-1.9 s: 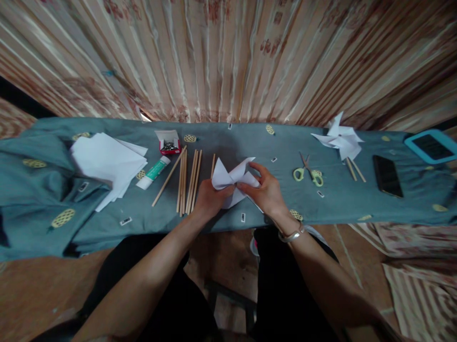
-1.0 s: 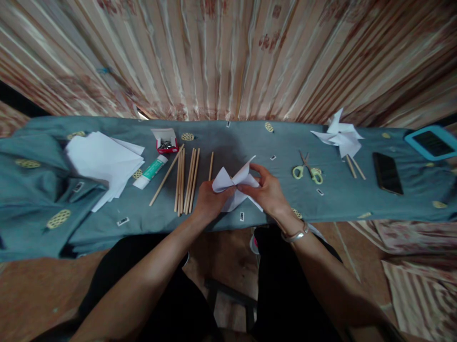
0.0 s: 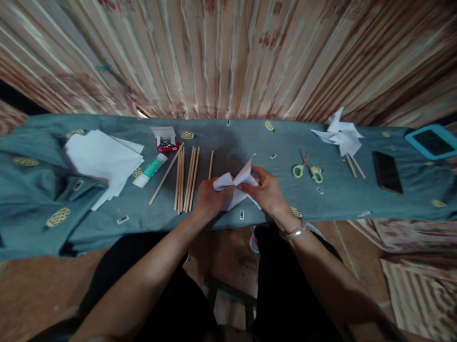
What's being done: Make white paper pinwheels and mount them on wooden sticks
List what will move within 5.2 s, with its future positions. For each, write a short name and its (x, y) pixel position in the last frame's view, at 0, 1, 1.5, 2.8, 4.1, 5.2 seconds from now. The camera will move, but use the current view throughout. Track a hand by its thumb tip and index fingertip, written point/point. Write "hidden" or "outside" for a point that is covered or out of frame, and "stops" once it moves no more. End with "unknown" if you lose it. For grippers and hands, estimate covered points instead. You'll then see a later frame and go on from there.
left hand: (234, 187)/(232, 190) (235, 184)/(232, 184) (239, 185)/(234, 181) (242, 186)/(236, 183) (241, 187)/(234, 174) (239, 183)/(234, 174)

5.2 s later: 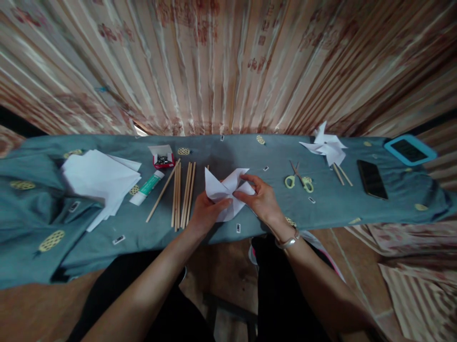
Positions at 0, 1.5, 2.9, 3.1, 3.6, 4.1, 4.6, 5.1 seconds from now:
white paper pinwheel: (228, 192) (232, 192) (251, 194) (259, 195) (245, 186) (235, 189) (242, 189) (243, 190)
wooden stick: (207, 168) (208, 205) (230, 188) (237, 191) (232, 186) stops
left hand: (235, 199)/(229, 189) (208, 188)/(212, 184) (227, 194)/(234, 191) (232, 198)/(237, 194) (227, 192)/(229, 192) (221, 193)/(223, 191) (228, 195)/(229, 197) (229, 192)/(230, 191)
right hand: (234, 193)/(239, 177) (239, 192)/(245, 176) (268, 202)/(269, 178) (273, 202)/(269, 184) (258, 199)/(268, 170) (245, 196)/(252, 170) (253, 199)/(262, 171) (255, 202)/(265, 173)

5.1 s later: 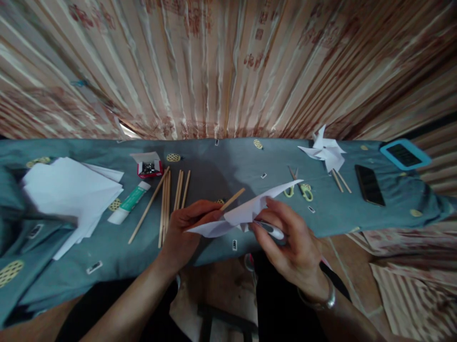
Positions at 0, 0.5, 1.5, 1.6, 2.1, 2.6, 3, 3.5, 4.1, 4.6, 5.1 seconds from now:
white paper pinwheel: (241, 215) (226, 228) (239, 233) (245, 236) (254, 244) (257, 246) (258, 244) (259, 244) (261, 244) (257, 229) (254, 235)
wooden stick: (226, 205) (225, 208) (227, 211) (229, 214) (230, 216) (231, 218) (232, 221) (234, 223) (235, 223) (236, 223) (229, 268)
left hand: (224, 213)/(225, 211) (226, 217)/(228, 215) (224, 221)/(225, 217) (225, 224)/(227, 223) (226, 223)/(229, 226) (226, 224)/(232, 223) (227, 226)/(233, 225) (228, 228)/(232, 226) (226, 230)/(233, 227) (225, 229)/(232, 227) (234, 253)/(233, 258)
right hand: (255, 226)/(268, 198) (240, 229)/(243, 219) (248, 227)/(242, 226) (254, 231)/(247, 230) (263, 248)/(249, 226) (271, 249)/(254, 228) (261, 239)/(257, 227) (263, 238)/(256, 224) (262, 236)/(256, 226) (262, 227)/(263, 218) (261, 237)/(266, 222)

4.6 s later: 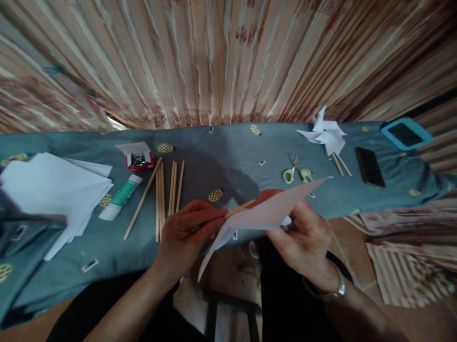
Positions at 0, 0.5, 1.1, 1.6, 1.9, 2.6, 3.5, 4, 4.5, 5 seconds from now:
white paper pinwheel: (257, 217) (254, 222) (222, 250) (214, 244) (214, 246) (213, 246) (214, 243) stops
wooden stick: (234, 211) (229, 257) (223, 311) (222, 300) stops
left hand: (223, 218)/(230, 216) (233, 242)/(233, 247) (233, 285)/(229, 283) (227, 278)/(222, 271) (228, 277)/(223, 269) stops
right hand: (262, 214)/(262, 204) (261, 225)/(266, 208) (230, 243)/(228, 231) (220, 239)/(220, 232) (221, 237)/(219, 231) (219, 240)/(219, 234) (221, 238)/(220, 229) stops

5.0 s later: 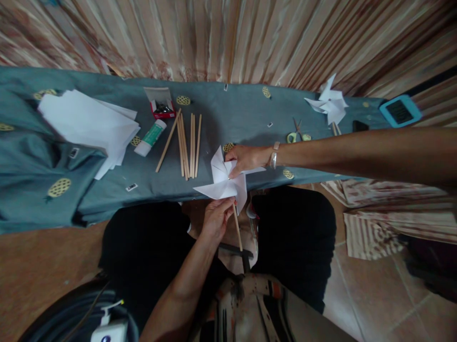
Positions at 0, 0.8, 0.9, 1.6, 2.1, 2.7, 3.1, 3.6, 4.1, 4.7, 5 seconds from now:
white paper pinwheel: (226, 181) (226, 180) (227, 180) (227, 180) (227, 181) (227, 181) (226, 181) (232, 181) (243, 165) (253, 140) (251, 137)
wooden stick: (236, 216) (235, 215) (236, 216) (235, 215) (235, 215) (235, 216) (235, 216) (236, 219) (237, 205) (235, 176) (235, 172)
left hand: (239, 199)/(233, 197) (240, 198)/(232, 197) (239, 198)/(232, 197) (239, 198)/(233, 197) (238, 199)/(233, 198) (238, 199)/(232, 198) (238, 199)/(232, 197) (242, 202)/(236, 201) (249, 188)/(240, 186) (247, 161)/(245, 158) (247, 157)/(244, 154)
right hand: (232, 178)/(230, 174) (232, 178)/(230, 173) (231, 178)/(230, 173) (231, 179)/(229, 173) (231, 179)/(229, 173) (232, 179)/(230, 174) (232, 179)/(229, 173) (235, 181)/(237, 176) (245, 163)/(245, 156) (257, 140)/(257, 135) (254, 136)/(256, 134)

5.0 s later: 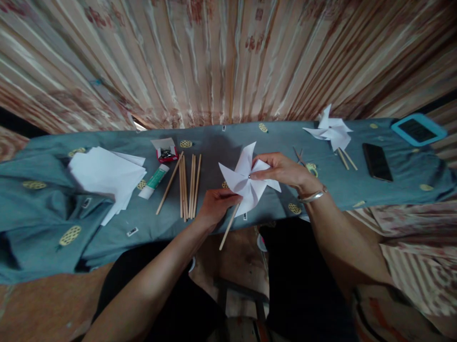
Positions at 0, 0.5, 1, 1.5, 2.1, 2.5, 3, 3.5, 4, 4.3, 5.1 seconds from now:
white paper pinwheel: (248, 179) (247, 176) (245, 174) (243, 172) (244, 171) (244, 171) (234, 159) (218, 148) (207, 141) (208, 142) (221, 133)
wooden stick: (233, 215) (234, 211) (232, 210) (231, 208) (230, 207) (229, 205) (226, 195) (218, 181) (213, 177) (214, 178) (223, 166)
left hand: (245, 199)/(242, 195) (244, 195)/(242, 194) (244, 193)/(241, 193) (242, 191)/(239, 191) (241, 191)/(238, 192) (240, 191)/(237, 190) (233, 181)/(229, 179) (222, 170)/(216, 168) (215, 163)/(210, 163) (215, 164)/(210, 163) (228, 175)/(224, 170)
right hand: (249, 180)/(253, 174) (249, 176)/(251, 172) (246, 174)/(249, 171) (245, 172)/(245, 169) (245, 171)/(246, 168) (247, 167)/(247, 166) (254, 149)/(254, 145) (265, 143)/(265, 146) (213, 206)/(216, 204) (212, 206)/(219, 205) (221, 194)/(222, 197)

